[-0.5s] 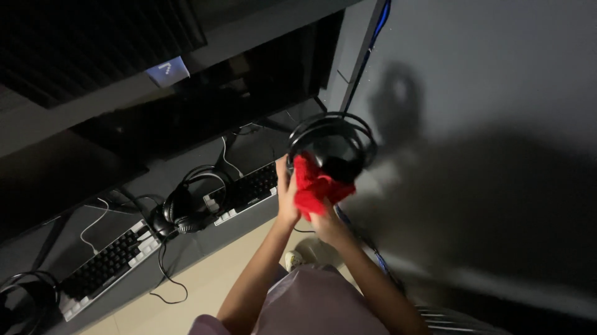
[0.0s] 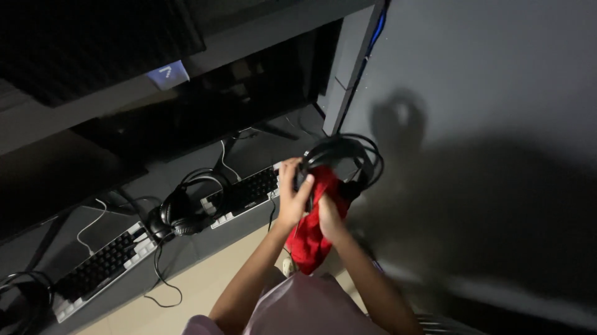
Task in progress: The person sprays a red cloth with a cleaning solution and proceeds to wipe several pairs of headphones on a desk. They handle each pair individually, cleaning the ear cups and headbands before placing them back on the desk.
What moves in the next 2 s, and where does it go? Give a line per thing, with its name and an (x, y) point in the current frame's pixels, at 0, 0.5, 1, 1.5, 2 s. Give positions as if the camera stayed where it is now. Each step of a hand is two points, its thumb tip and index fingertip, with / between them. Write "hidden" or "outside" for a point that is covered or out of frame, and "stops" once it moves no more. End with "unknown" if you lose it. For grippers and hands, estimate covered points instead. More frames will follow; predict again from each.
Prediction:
black over-ear headphones: (339, 169) (334, 179) (331, 196) (316, 214) (306, 206)
red cloth: (313, 221) (365, 183) (338, 207) (330, 198) (333, 212)
left hand: (312, 179)/(303, 162) (321, 183)/(310, 172) (329, 212)/(324, 183) (330, 217)/(320, 194) (308, 198)/(296, 186)
right hand: (324, 194)/(313, 188) (360, 191)/(354, 179) (343, 184)/(343, 179) (334, 195)/(328, 191) (344, 203)/(332, 198)

